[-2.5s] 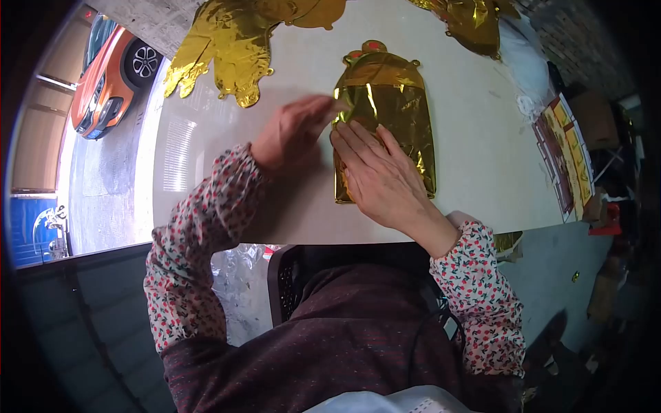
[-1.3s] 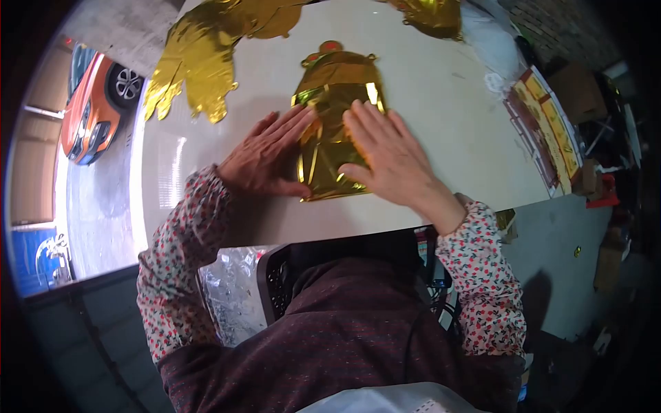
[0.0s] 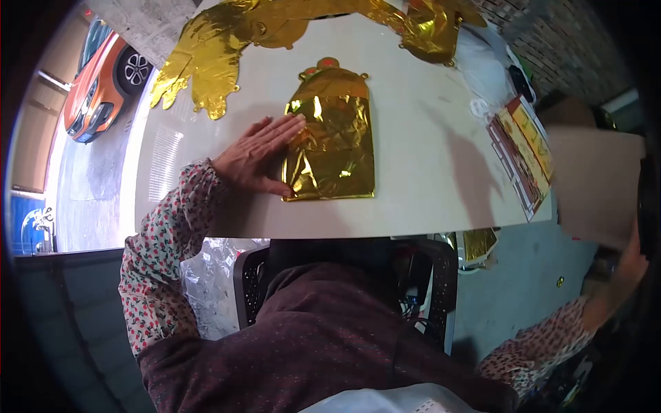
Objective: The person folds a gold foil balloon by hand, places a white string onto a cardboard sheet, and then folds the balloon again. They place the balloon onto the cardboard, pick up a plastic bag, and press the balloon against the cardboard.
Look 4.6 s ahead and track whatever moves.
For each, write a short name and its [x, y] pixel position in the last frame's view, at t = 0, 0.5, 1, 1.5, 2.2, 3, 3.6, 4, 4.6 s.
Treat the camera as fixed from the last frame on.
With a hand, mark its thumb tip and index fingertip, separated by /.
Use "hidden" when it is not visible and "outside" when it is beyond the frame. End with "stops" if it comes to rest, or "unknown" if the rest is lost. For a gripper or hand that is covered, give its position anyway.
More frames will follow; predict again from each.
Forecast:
gray cardboard sheet: [596, 186] [453, 167] [467, 166] [466, 164] [456, 182] [443, 187] [440, 182] [442, 188] [450, 209]
right hand: [636, 211]/[636, 194] [426, 154]/[417, 140] [432, 183]/[436, 155] [427, 234]/[432, 226] [424, 163]/[426, 163] [458, 170]/[463, 161] [481, 219]/[471, 224] [465, 226]/[458, 228] [457, 269]/[454, 265]

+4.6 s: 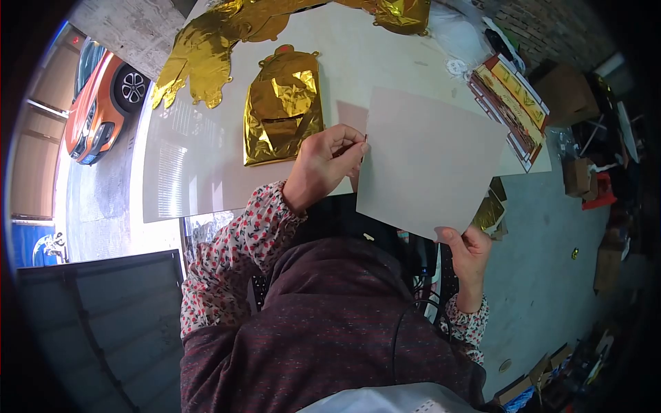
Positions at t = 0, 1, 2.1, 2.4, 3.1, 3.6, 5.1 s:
gray cardboard sheet: [426, 163] [413, 162] [423, 158] [426, 162] [431, 158] [389, 171] [413, 151]
left hand: [363, 149]/[363, 147] [343, 144]/[348, 146] [334, 148]/[342, 144] [343, 154]/[349, 156] [338, 167]/[345, 167] [318, 186]/[332, 189] [347, 154]/[346, 145]
right hand: [444, 230]/[441, 225] [438, 223]/[431, 215] [436, 225]/[431, 219] [438, 227]/[434, 221] [442, 222]/[436, 216] [416, 224]/[409, 217] [445, 187]/[442, 184]

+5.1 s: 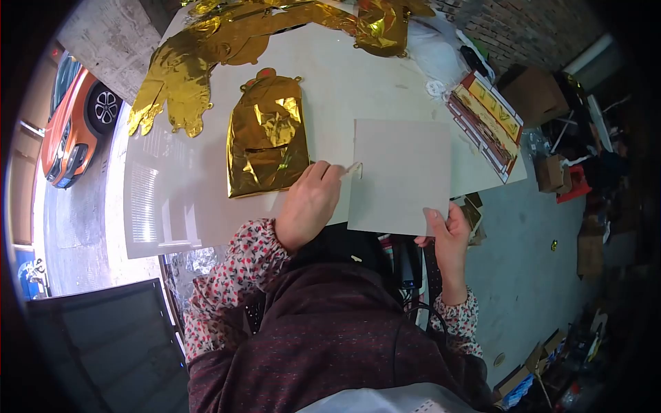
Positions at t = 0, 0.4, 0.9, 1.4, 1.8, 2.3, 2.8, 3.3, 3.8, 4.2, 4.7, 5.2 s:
folded gold foil balloon: [266, 137] [266, 137] [266, 137] [266, 137] [266, 137] [266, 137] [266, 137] [260, 155] [253, 217] [275, 234] [280, 233] [282, 235]
gray cardboard sheet: [401, 176] [385, 172] [373, 161] stops
coiled white string: [436, 89] [436, 89] [435, 86] [459, 61] [408, 128] [371, 157] stops
left hand: [340, 185]/[339, 175] [343, 178]/[350, 164] [266, 283]/[268, 277] [254, 284]/[253, 263] [260, 284]/[256, 263] [254, 279]/[253, 258] [239, 259]/[246, 253] [220, 253]/[236, 250] [226, 265]/[238, 256] [253, 286]/[263, 279] [255, 288]/[264, 280] [223, 262]/[241, 253]
right hand: [433, 209]/[429, 205] [417, 187]/[432, 159] [433, 85]/[437, 86] [469, 52]/[470, 52] [415, 107]/[414, 107] [374, 144]/[372, 137] [288, 184]/[282, 163] [282, 194]/[274, 170] [291, 265]/[283, 245] [287, 245]/[283, 256] [290, 251]/[283, 248] [300, 250]/[291, 253]

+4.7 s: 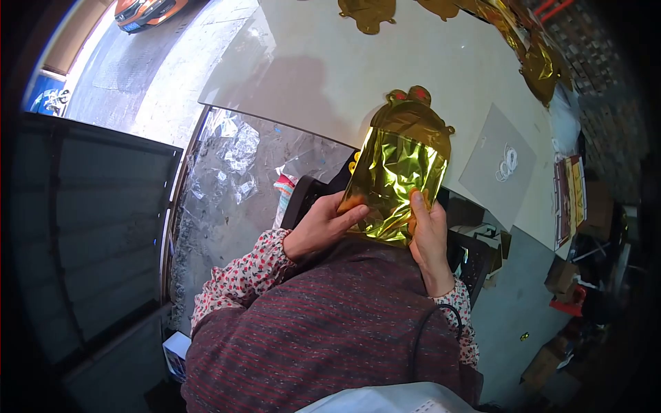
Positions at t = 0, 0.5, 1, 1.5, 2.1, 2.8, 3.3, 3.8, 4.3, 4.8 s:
left hand: [364, 207]/[369, 205] [342, 162]/[365, 166] [356, 176]/[368, 177] [360, 175]/[361, 172] [365, 189]/[364, 184] [362, 203]/[371, 186] [363, 207]/[372, 193] [358, 200]/[367, 189] [356, 186]/[362, 181] [362, 192]/[373, 171]

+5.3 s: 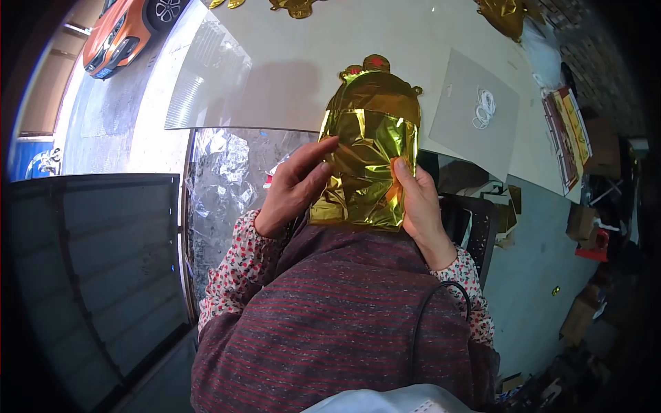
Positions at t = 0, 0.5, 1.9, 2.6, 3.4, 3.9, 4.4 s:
folded gold foil balloon: [369, 150] [369, 152] [365, 163] [368, 167] [368, 173] [371, 173] [376, 216]
left hand: [331, 172]/[334, 140] [338, 171]/[325, 136] [335, 172]/[349, 167] [336, 168]/[336, 147] [335, 181]/[346, 163] [334, 180]/[342, 163] [331, 243]/[338, 214]
right hand: [401, 160]/[386, 163] [402, 163]/[387, 161] [413, 169]/[401, 164] [415, 177]/[419, 162] [413, 180]/[405, 170] [407, 192]/[407, 166] [420, 224]/[421, 213]

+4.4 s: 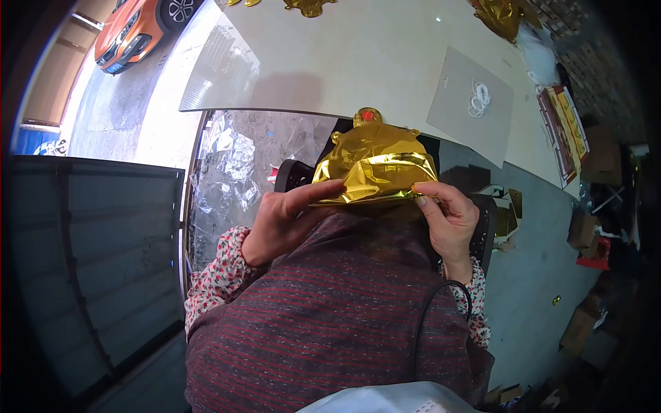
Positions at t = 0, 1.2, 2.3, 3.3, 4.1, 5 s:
folded gold foil balloon: [374, 186] [363, 223] [346, 248] [359, 238] [379, 245] [407, 164]
left hand: [330, 212]/[338, 182] [301, 244]/[314, 204] [303, 241]/[298, 237] [314, 226]/[311, 216] [351, 216]/[353, 181] [351, 141]/[399, 147]
right hand: [417, 196]/[417, 183] [418, 219]/[417, 206] [401, 227]/[401, 207] [398, 216]/[395, 190] [407, 233]/[398, 211] [441, 160]/[426, 160]

